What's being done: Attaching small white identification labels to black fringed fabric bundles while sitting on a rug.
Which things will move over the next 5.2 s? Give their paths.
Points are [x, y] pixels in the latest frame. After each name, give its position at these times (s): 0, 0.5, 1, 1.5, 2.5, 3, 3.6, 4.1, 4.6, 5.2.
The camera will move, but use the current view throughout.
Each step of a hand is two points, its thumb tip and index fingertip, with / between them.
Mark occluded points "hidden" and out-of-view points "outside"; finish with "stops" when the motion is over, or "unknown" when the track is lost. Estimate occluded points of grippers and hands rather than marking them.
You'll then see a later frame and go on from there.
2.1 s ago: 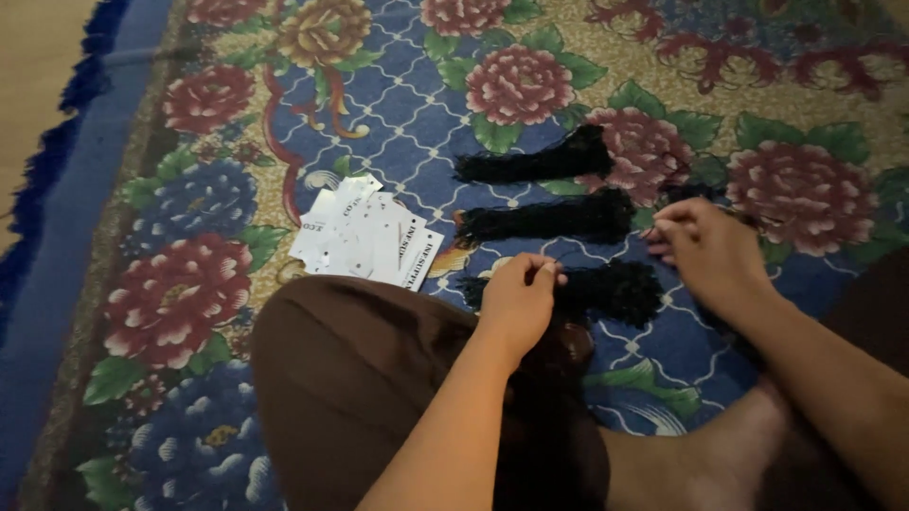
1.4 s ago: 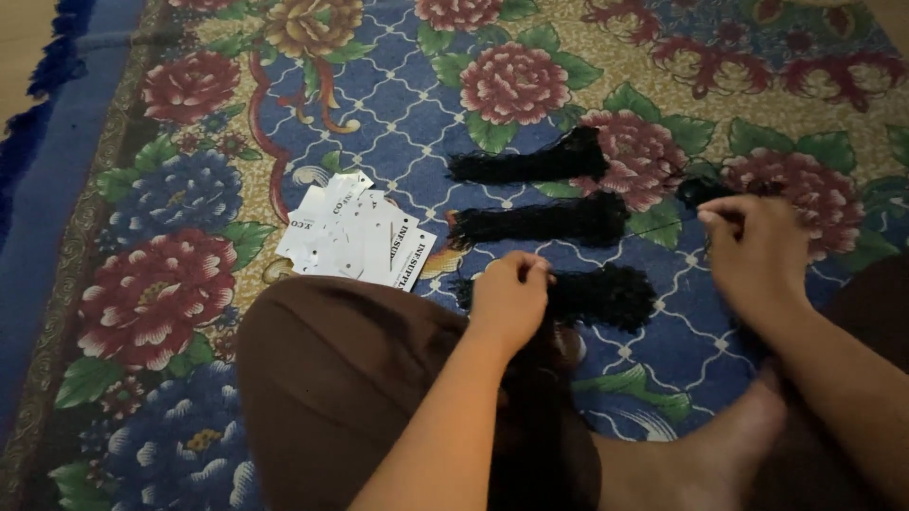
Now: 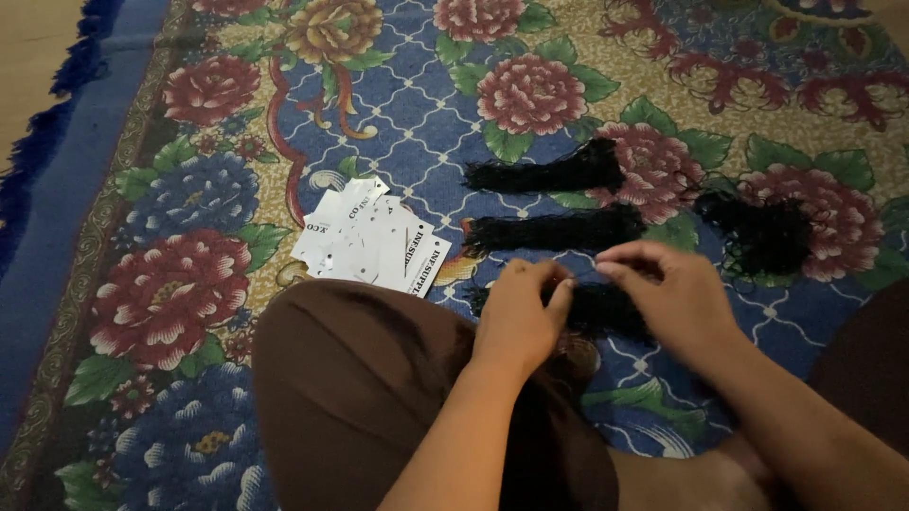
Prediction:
thin black tag string: [582, 273] [570, 228] [551, 225] [552, 226] hidden hidden hidden hidden hidden hidden
thin black tag string: hidden hidden hidden hidden hidden [710, 264] [649, 264] [650, 259] [628, 276] [640, 254]
left hand: [565, 283]/[569, 285] [479, 238]/[482, 241] [463, 234]/[465, 234] [471, 236]/[467, 238] [441, 227]/[441, 225] [413, 221]/[425, 220] [606, 314]/[619, 262] [635, 259]/[648, 261] [627, 291]/[622, 288] [538, 260]/[547, 270]
right hand: [608, 274]/[606, 263] [662, 228]/[661, 221] [638, 226]/[634, 222] [631, 218]/[638, 215] [716, 258]/[721, 249] [727, 269]/[720, 264] [663, 274]/[661, 265] [672, 279]/[663, 248] [644, 271]/[626, 265] [752, 252]/[730, 249]

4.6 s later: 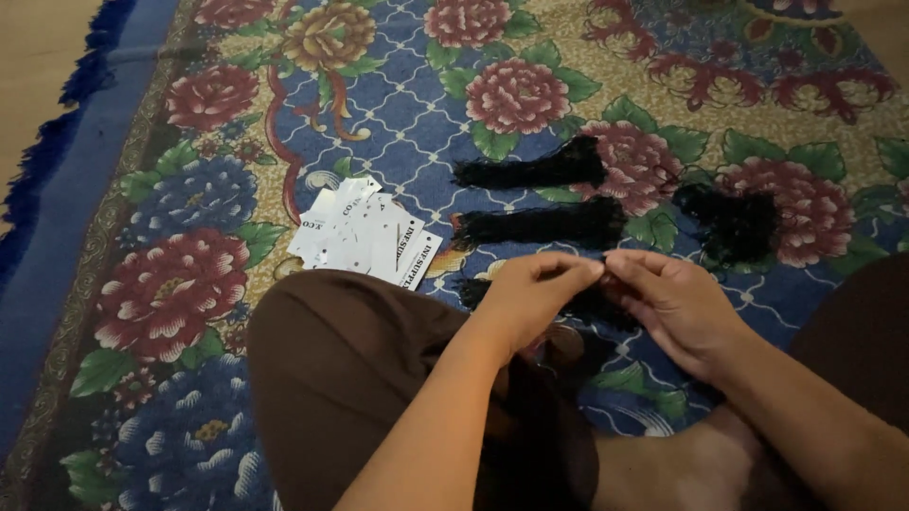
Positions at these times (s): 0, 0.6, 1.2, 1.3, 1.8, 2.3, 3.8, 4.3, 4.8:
thin black tag string: [602, 261] [614, 242] [580, 285] [577, 284] [576, 286] [576, 284] [540, 211] hidden hidden
left hand: [597, 273]/[596, 273] [516, 247]/[526, 257] [575, 297]/[575, 287] [572, 296]/[575, 289] [568, 292]/[572, 294] [556, 288]/[557, 301] [458, 219]/[453, 228] [453, 215]/[453, 224] [469, 226]/[469, 225]
right hand: [617, 257]/[602, 253] [720, 239]/[701, 237] [580, 286]/[580, 283] [582, 286]/[582, 285] [580, 295]/[581, 289] [587, 282]/[587, 278] [623, 207]/[626, 214] [699, 215]/[694, 203] [651, 264]/[652, 259]

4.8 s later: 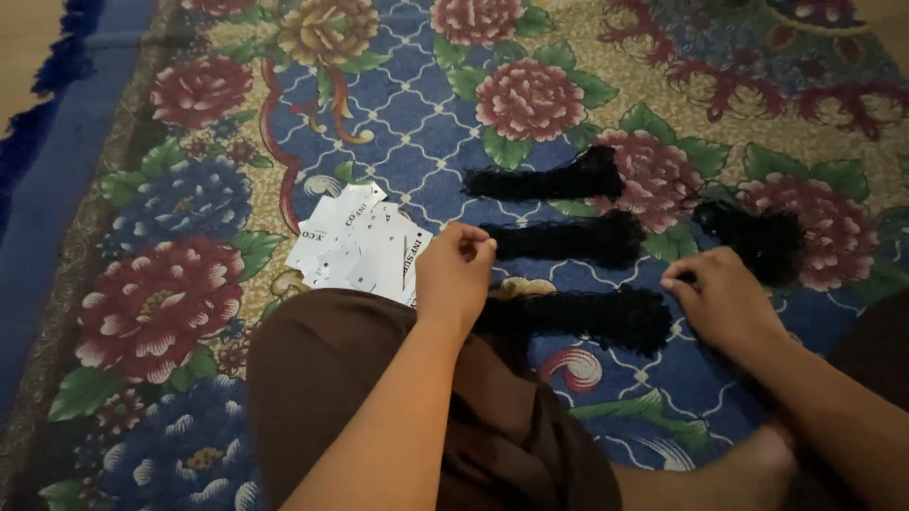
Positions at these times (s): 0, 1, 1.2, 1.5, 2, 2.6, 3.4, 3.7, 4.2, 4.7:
thin black tag string: [668, 280] [588, 319] [586, 326] [590, 324] [613, 292] [615, 284] [652, 295] [579, 320] [588, 312] [603, 287]
left hand: [487, 248]/[486, 246] [591, 335]/[583, 305] [583, 345]/[579, 323] [592, 346]/[589, 331] [536, 281]/[533, 286] [518, 270]/[520, 273] [512, 282]/[496, 250] [581, 332]/[591, 292] [583, 334]/[580, 318] [552, 295]/[554, 296]
right hand: [673, 286]/[673, 280] [595, 330]/[592, 317] [592, 337]/[588, 322] [592, 335]/[591, 314] [684, 316]/[675, 302] [701, 305]/[702, 295] [691, 306]/[693, 302] [596, 323]/[587, 318] [596, 331]/[590, 308] [651, 295]/[644, 280]

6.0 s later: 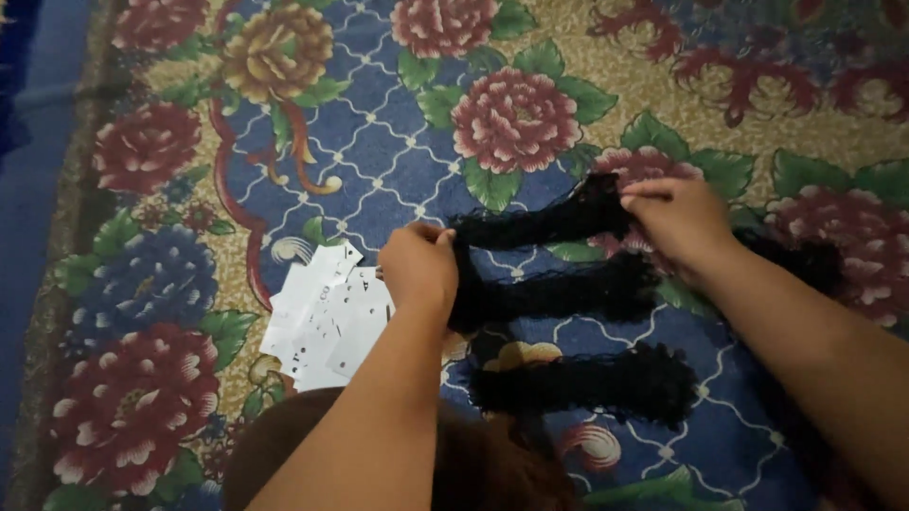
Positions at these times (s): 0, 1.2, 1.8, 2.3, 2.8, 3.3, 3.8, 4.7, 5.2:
thin black tag string: hidden hidden hidden hidden [741, 292] [706, 367] [736, 364] [659, 391] [643, 407]
tangled clump of black strings: [793, 263] [786, 277] [749, 283] [747, 267] stops
left hand: [448, 236]/[445, 243] [460, 320]/[457, 309] [473, 335]/[470, 322] [475, 337]/[473, 323] [490, 344]/[486, 330] [693, 417]/[694, 332] [692, 385]/[686, 370] [661, 429]/[656, 396] [638, 429]/[635, 426]
right hand: [615, 210]/[619, 200] [837, 258]/[842, 229] [785, 293]/[785, 276] [709, 274]/[707, 268] [759, 314]/[758, 296] [727, 386]/[727, 354] [790, 364]/[790, 340] [671, 400]/[655, 379] [661, 417]/[643, 394]

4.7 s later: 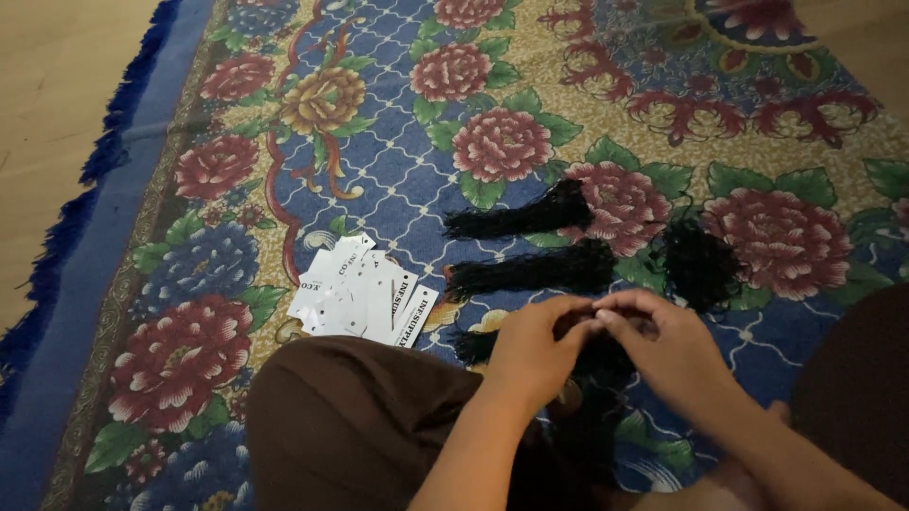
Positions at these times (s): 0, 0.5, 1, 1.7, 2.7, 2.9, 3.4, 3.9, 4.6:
thin black tag string: [595, 311] [583, 324] [588, 327] [558, 284] [516, 200] [515, 203] hidden hidden hidden
left hand: [590, 329]/[590, 310] [574, 333]/[575, 335] [573, 337]/[574, 337] [518, 300]/[514, 303] [443, 214]/[442, 226] [445, 214]/[442, 227] [444, 217]/[443, 222] [445, 240]/[437, 233] [518, 292]/[514, 276]
right hand: [607, 322]/[598, 311] [598, 333]/[588, 323] [604, 332]/[589, 340] [606, 285]/[599, 286] [589, 189]/[593, 196] [584, 191]/[590, 197] [636, 220]/[647, 213] [667, 263]/[679, 243] [618, 271]/[627, 256]

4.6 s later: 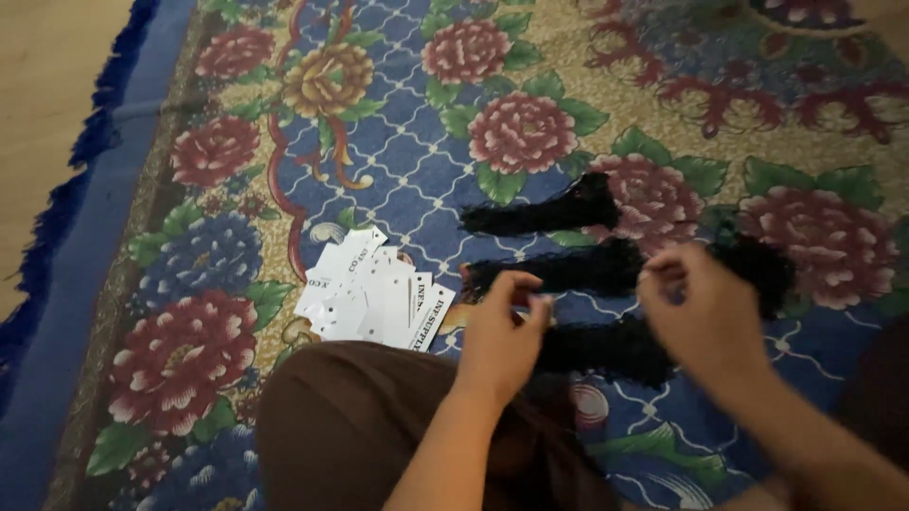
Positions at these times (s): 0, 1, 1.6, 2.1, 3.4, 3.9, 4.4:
thin black tag string: [639, 277] [619, 311] [616, 307] [585, 365] [587, 284] [546, 208] [538, 200]
left hand: [543, 305]/[537, 286] [550, 335]/[559, 334] [509, 320]/[513, 318] [585, 391]/[588, 338] [513, 303]/[519, 310] [463, 230]/[468, 229] [459, 217]/[455, 226]
right hand: [650, 285]/[661, 268] [688, 303]/[691, 295] [733, 303]/[722, 299] [595, 372]/[591, 358] [667, 279]/[671, 277] [630, 194]/[629, 200] [620, 187]/[620, 197]

